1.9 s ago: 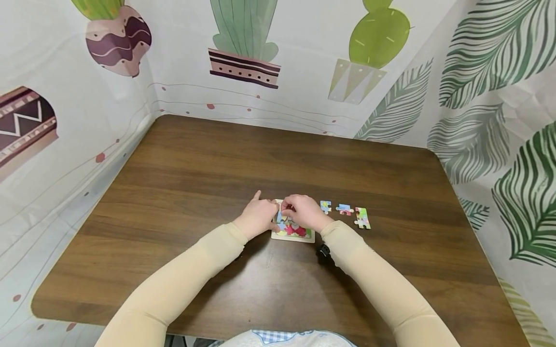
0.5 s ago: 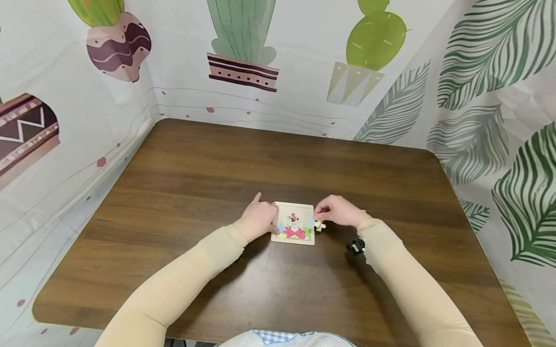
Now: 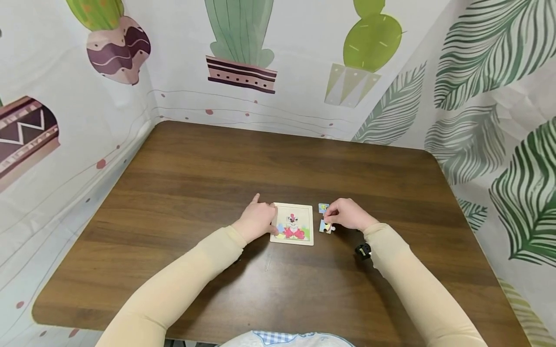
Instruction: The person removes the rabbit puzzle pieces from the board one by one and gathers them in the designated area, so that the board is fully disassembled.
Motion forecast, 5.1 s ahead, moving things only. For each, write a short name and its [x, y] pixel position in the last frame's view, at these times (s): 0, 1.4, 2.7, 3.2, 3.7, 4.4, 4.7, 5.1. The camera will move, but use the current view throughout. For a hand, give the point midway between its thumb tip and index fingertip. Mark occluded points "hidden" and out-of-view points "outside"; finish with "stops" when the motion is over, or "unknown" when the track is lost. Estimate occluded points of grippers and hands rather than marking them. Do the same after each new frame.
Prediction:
right hand: [328, 223] [318, 218] [293, 223] [293, 223] [294, 222] [294, 216] stops

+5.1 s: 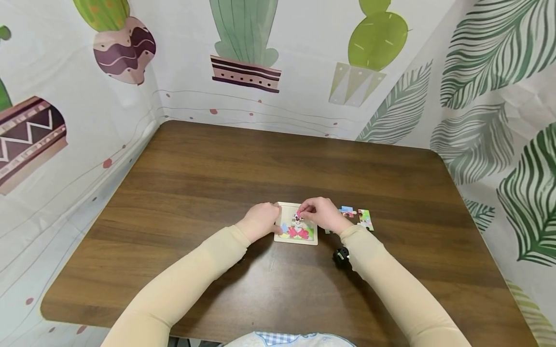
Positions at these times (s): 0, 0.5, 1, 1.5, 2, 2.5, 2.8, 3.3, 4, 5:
rabbit face puzzle piece: [297, 220] [297, 220] [306, 221] [330, 223] [349, 229] [350, 229] [349, 229] [349, 230] hidden [349, 227]
right hand: [301, 216] [301, 216] [309, 215] [335, 218] [352, 224] [355, 224] [354, 224] [351, 221] [311, 217] [286, 226]

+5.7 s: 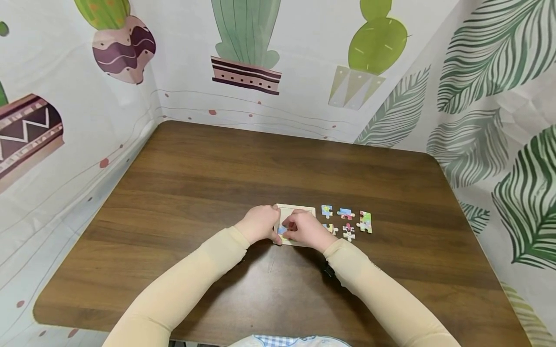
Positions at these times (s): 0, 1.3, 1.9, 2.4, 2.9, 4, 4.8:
blue and yellow puzzle corner piece: [282, 232] [283, 232] [287, 232] [301, 236] [316, 237] [332, 249] [331, 253]
right hand: [285, 231] [287, 227] [291, 226] [306, 232] [321, 233] [335, 244] [323, 236]

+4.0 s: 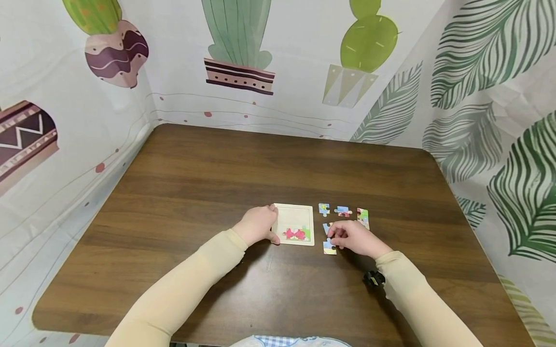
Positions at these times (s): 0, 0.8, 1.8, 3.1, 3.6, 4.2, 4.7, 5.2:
right hand: [332, 242] [320, 235] [293, 231] [291, 235] [291, 236] [293, 232] [294, 231] [296, 228]

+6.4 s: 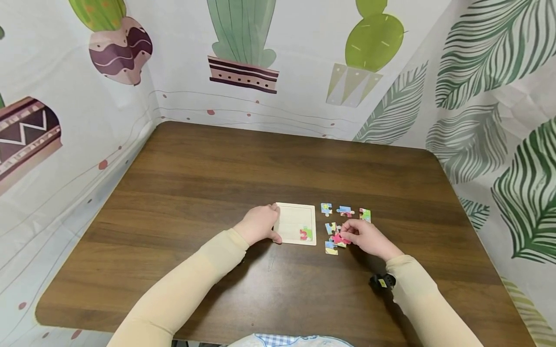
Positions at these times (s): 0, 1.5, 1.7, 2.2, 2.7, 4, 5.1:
red and yellow puzzle edge piece: [340, 240] [351, 246] stops
green and red puzzle corner piece: [307, 233] [307, 233] [307, 233] [307, 233] [307, 233] [305, 239] [319, 238]
right hand: [344, 237] [351, 238] [345, 232] [322, 230] [310, 232] [306, 238] [320, 231]

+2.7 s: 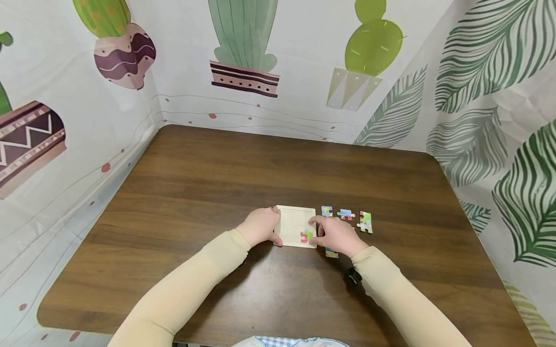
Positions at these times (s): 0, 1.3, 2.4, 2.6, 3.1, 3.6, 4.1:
green and red puzzle corner piece: [307, 236] [305, 241] [319, 240] [326, 243] [347, 246] [369, 251] [372, 253]
right hand: [310, 234] [307, 240] [320, 234] [327, 236] [348, 238] [369, 244] [373, 247]

